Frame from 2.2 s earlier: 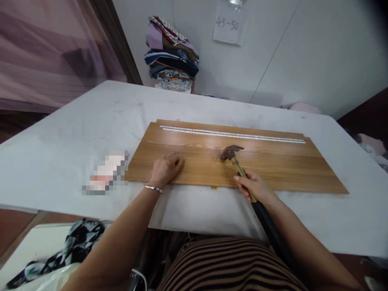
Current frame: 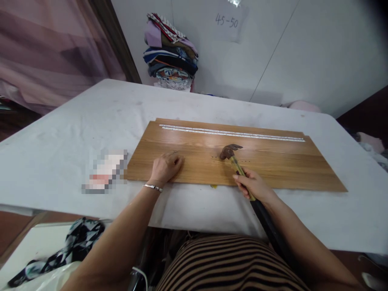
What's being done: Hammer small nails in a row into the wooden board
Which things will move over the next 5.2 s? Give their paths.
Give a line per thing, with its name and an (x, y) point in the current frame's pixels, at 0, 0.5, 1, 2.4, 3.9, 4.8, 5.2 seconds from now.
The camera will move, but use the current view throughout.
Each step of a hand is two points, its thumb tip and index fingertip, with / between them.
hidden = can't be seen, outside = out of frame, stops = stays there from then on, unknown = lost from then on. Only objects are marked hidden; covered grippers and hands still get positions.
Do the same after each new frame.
left hand: (181, 158)/(177, 165) (180, 158)/(176, 165) (180, 158)/(177, 165) (180, 157)/(177, 162) (169, 152)/(172, 152) (169, 152)/(172, 150) (173, 153)/(174, 153)

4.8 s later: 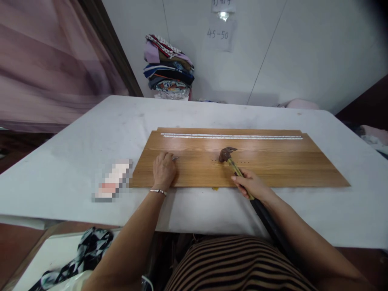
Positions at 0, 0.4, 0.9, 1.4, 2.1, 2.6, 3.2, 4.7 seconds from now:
left hand: (171, 159)/(174, 156) (175, 159)/(176, 159) (177, 159)/(177, 160) (177, 159)/(177, 162) (181, 163)/(179, 166) stops

